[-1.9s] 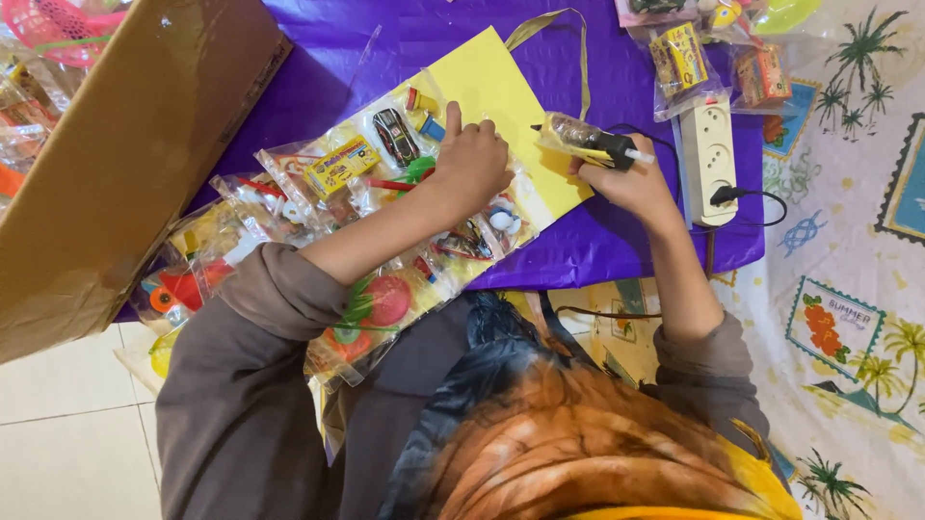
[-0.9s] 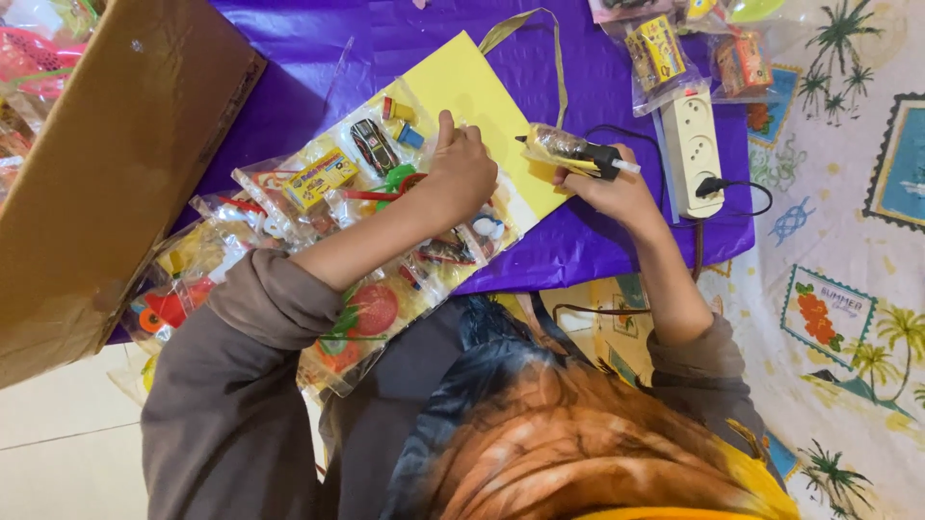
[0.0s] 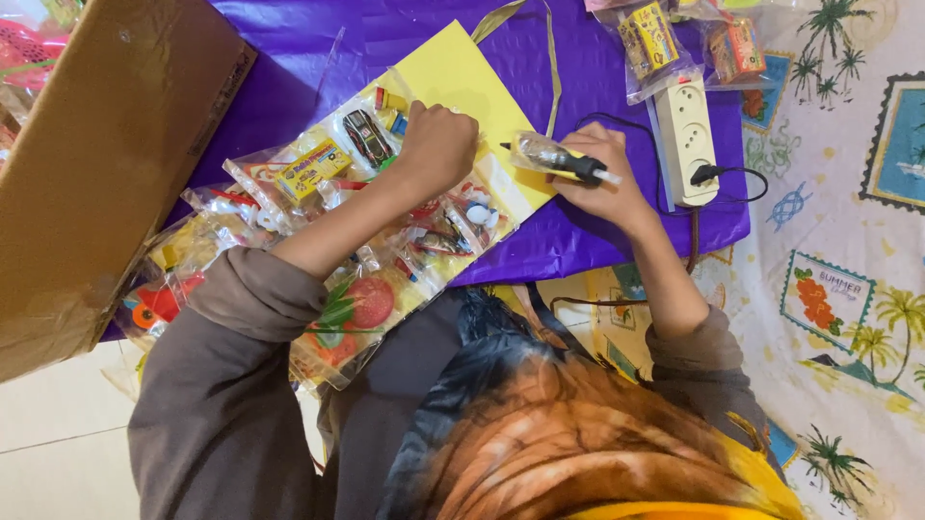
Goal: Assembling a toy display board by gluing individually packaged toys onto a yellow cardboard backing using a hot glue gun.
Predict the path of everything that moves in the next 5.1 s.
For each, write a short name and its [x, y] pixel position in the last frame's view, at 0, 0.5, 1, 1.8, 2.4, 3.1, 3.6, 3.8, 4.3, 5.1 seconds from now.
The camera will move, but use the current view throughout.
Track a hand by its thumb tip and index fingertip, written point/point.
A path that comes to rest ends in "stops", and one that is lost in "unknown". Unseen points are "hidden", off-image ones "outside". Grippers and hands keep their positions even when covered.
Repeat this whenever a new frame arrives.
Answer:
hot glue gun: [556, 157] [527, 158] [528, 158] [530, 161] [532, 162] [537, 167] [538, 171] [542, 171] [547, 172] [576, 148]
left hand: [468, 148]/[462, 151] [464, 151]/[461, 150] [464, 153]/[464, 150] [465, 149]/[464, 149] [467, 149]/[463, 149] [466, 148]/[463, 147] [465, 147]/[462, 146] [465, 147]/[463, 146] [482, 151]/[478, 141] [476, 163]/[478, 154]
right hand: [551, 178]/[556, 177] [534, 170]/[538, 164] [534, 168]/[542, 166] [537, 172]/[545, 165] [540, 173]/[548, 168] [541, 173]/[553, 175] [542, 179]/[556, 178] [545, 181]/[561, 179] [553, 187]/[564, 181] [577, 174]/[573, 166]

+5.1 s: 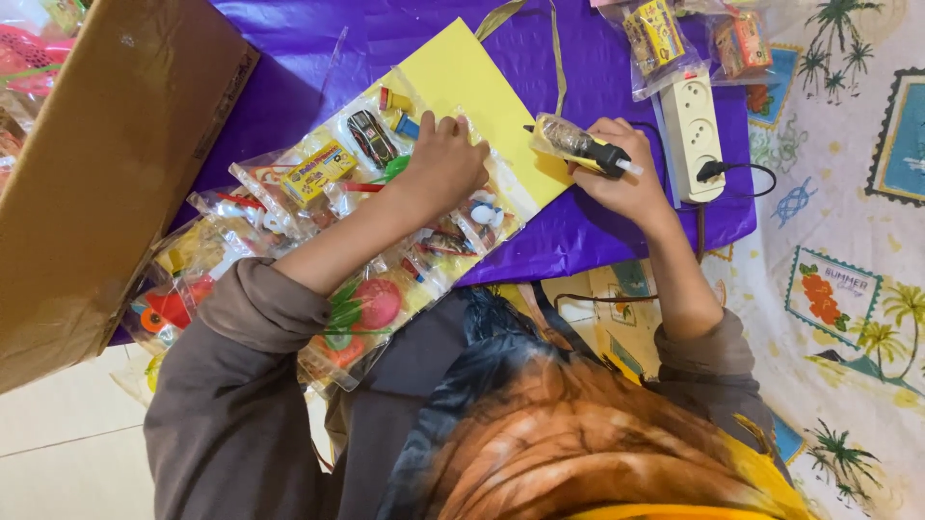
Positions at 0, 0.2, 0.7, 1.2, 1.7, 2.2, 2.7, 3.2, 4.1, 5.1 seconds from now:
hot glue gun: [580, 146] [583, 145] [582, 144] [581, 151] [563, 182] [550, 175] [550, 178] [553, 180] [583, 160] [571, 163]
packet of small multicoloured toys: hidden hidden [446, 141] [444, 139] [460, 123] [458, 125] [456, 126] [455, 127] [448, 138] hidden
left hand: [478, 162]/[481, 153] [474, 160]/[478, 153] [493, 181]/[492, 162] [502, 182]/[492, 162] [487, 166]/[487, 159] [485, 157]/[486, 157] [486, 158]/[487, 156] [491, 176]/[489, 172] [501, 183]/[492, 168] [479, 122]/[474, 122]
right hand: [580, 172]/[576, 164] [581, 174]/[575, 168] [579, 170]/[572, 165] [575, 177]/[571, 170] [559, 193]/[566, 188] [549, 184]/[560, 180] [552, 182]/[563, 181] [558, 189]/[566, 186] [576, 177]/[578, 173] [609, 182]/[589, 128]

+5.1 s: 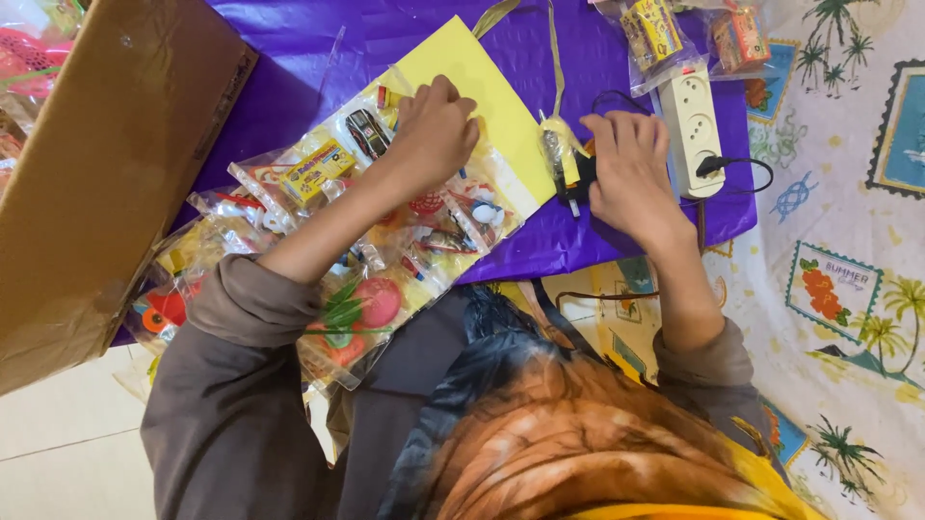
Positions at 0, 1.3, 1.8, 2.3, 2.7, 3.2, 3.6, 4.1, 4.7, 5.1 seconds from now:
cardboard box of packaged toys: [87, 159] [87, 159] [87, 159] outside outside outside outside outside outside outside
packaged square orange toy: hidden hidden hidden hidden hidden [27, 336] [27, 336] [27, 336] [27, 336] [90, 234]
left hand: [476, 122]/[472, 122] [320, 124]/[335, 96] outside [48, 257]/outside [69, 257]/[20, 281] [97, 283]/[87, 290] [120, 302]/[116, 284] [122, 326]/[134, 305] [120, 341]/[152, 327] [118, 319]/[136, 317]
right hand: [607, 181]/[585, 127] [513, 150]/[471, 123] [510, 160]/[465, 124] [475, 134]/[444, 120] [427, 116]/[393, 105] [378, 248]/[335, 186] [352, 149]/[338, 141] [214, 211]/[196, 214] [70, 330]/[11, 336] [72, 219]/[49, 211]

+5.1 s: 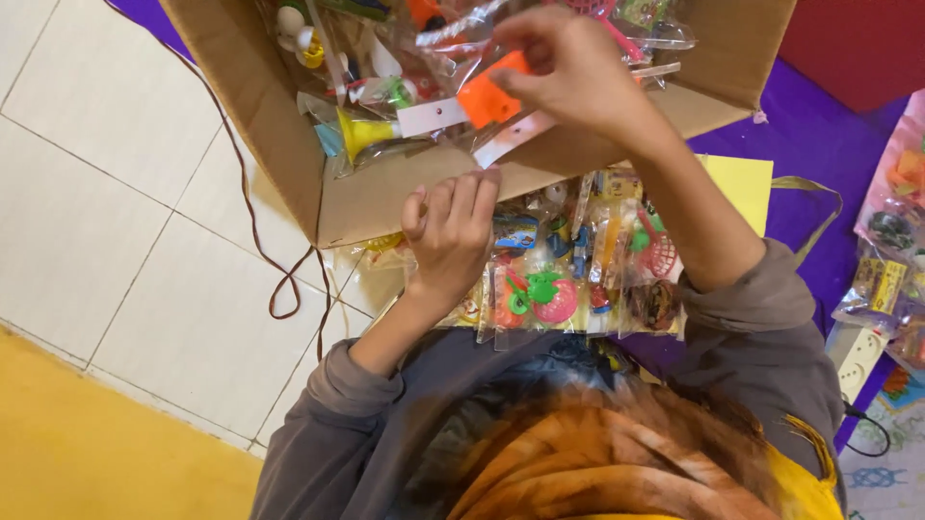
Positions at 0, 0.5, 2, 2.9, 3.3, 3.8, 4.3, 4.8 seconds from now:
cardboard box of packaged toys: [462, 90] [452, 97] [447, 43] [672, 91] stops
packaged orange toy skateboard: [428, 17] [428, 17] [746, 152] [733, 223] [716, 226] [694, 193] [684, 188] [683, 197]
packaged square orange toy: [493, 91] [566, 55] hidden hidden hidden hidden hidden hidden
left hand: [483, 170]/[489, 178] [467, 188]/[490, 178] [496, 53]/[446, 60] [721, 248]/[750, 194] [781, 229]/[777, 216] [737, 194]/[723, 157] [689, 199]/[689, 124] [674, 224]/[696, 178]
right hand: [498, 73]/[492, 54] [583, 73]/[565, 26] [775, 141]/[767, 127] [791, 245]/[849, 188] [792, 237]/[799, 219] [753, 197]/[758, 209] [738, 190]/[765, 174] [722, 195]/[729, 188]

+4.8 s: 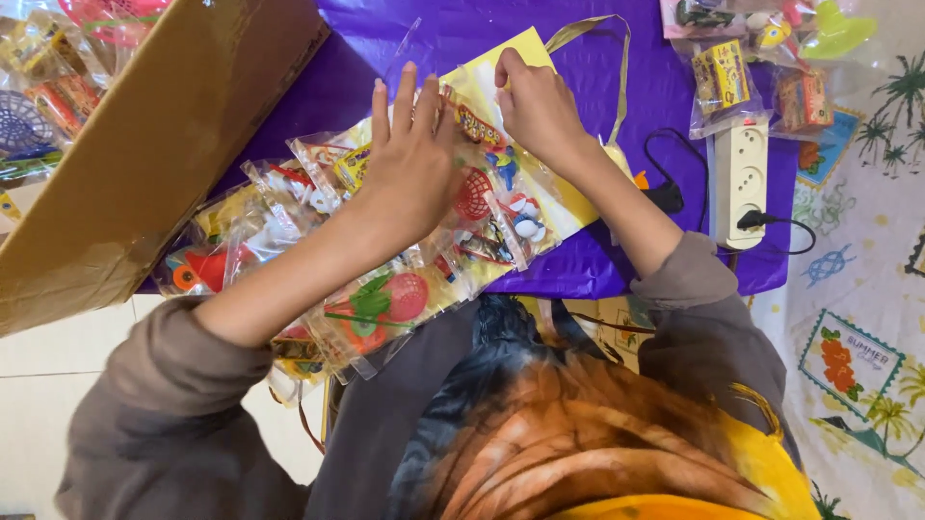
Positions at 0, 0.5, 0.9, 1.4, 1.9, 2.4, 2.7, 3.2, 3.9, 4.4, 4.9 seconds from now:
hot glue gun: [639, 185] [639, 185] [639, 185] [625, 188] [646, 175] [586, 60] [553, 45] [558, 45] [558, 45] [549, 44] [546, 44]
packaged orange toy skateboard: [468, 121] [463, 106] stops
left hand: [457, 162]/[448, 105] [502, 121]/[500, 92] [492, 111]/[489, 73] [487, 105]/[485, 87] [478, 113]/[477, 94] [480, 112]/[484, 96] [480, 120]/[504, 77] [477, 118]/[500, 75] [472, 112]/[483, 97] [477, 114]/[486, 101] [477, 116]/[486, 106]
right hand: [506, 94]/[505, 84] [518, 87]/[510, 82] [608, 96]/[594, 84] [662, 216]/[643, 162] [638, 185]/[653, 163] [555, 95]/[563, 67] [530, 81]/[536, 77] [537, 78]/[528, 79] [554, 77]/[559, 99] [553, 81]/[563, 94] [551, 81]/[565, 89]

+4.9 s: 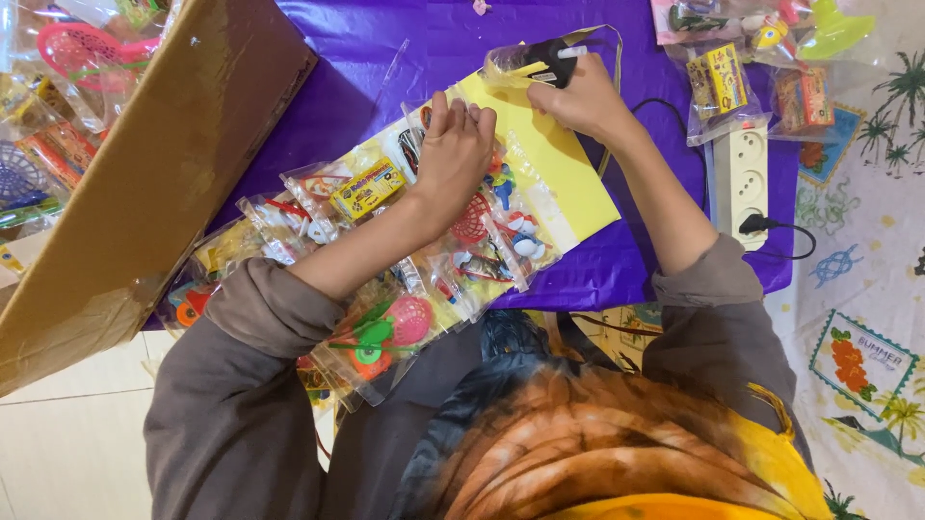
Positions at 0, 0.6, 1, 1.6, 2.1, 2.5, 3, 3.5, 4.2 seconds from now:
hot glue gun: [530, 65] [530, 69] [532, 71] [534, 75] [537, 69] [560, 60] [526, 80] [529, 80] [536, 80]
left hand: [466, 135]/[474, 124] [468, 133]/[474, 123] [465, 136]/[473, 125] [466, 132]/[473, 127] [466, 133]/[470, 117] [458, 133]/[469, 107] [466, 132]/[472, 98] [469, 118]/[468, 97] [476, 126]/[468, 87]
right hand: [538, 99]/[553, 107] [537, 96]/[557, 102] [539, 98]/[561, 102] [542, 105]/[565, 106] [545, 112]/[559, 128] [542, 101]/[544, 89] [512, 112]/[527, 105] [514, 112]/[523, 102] [523, 111]/[526, 110]

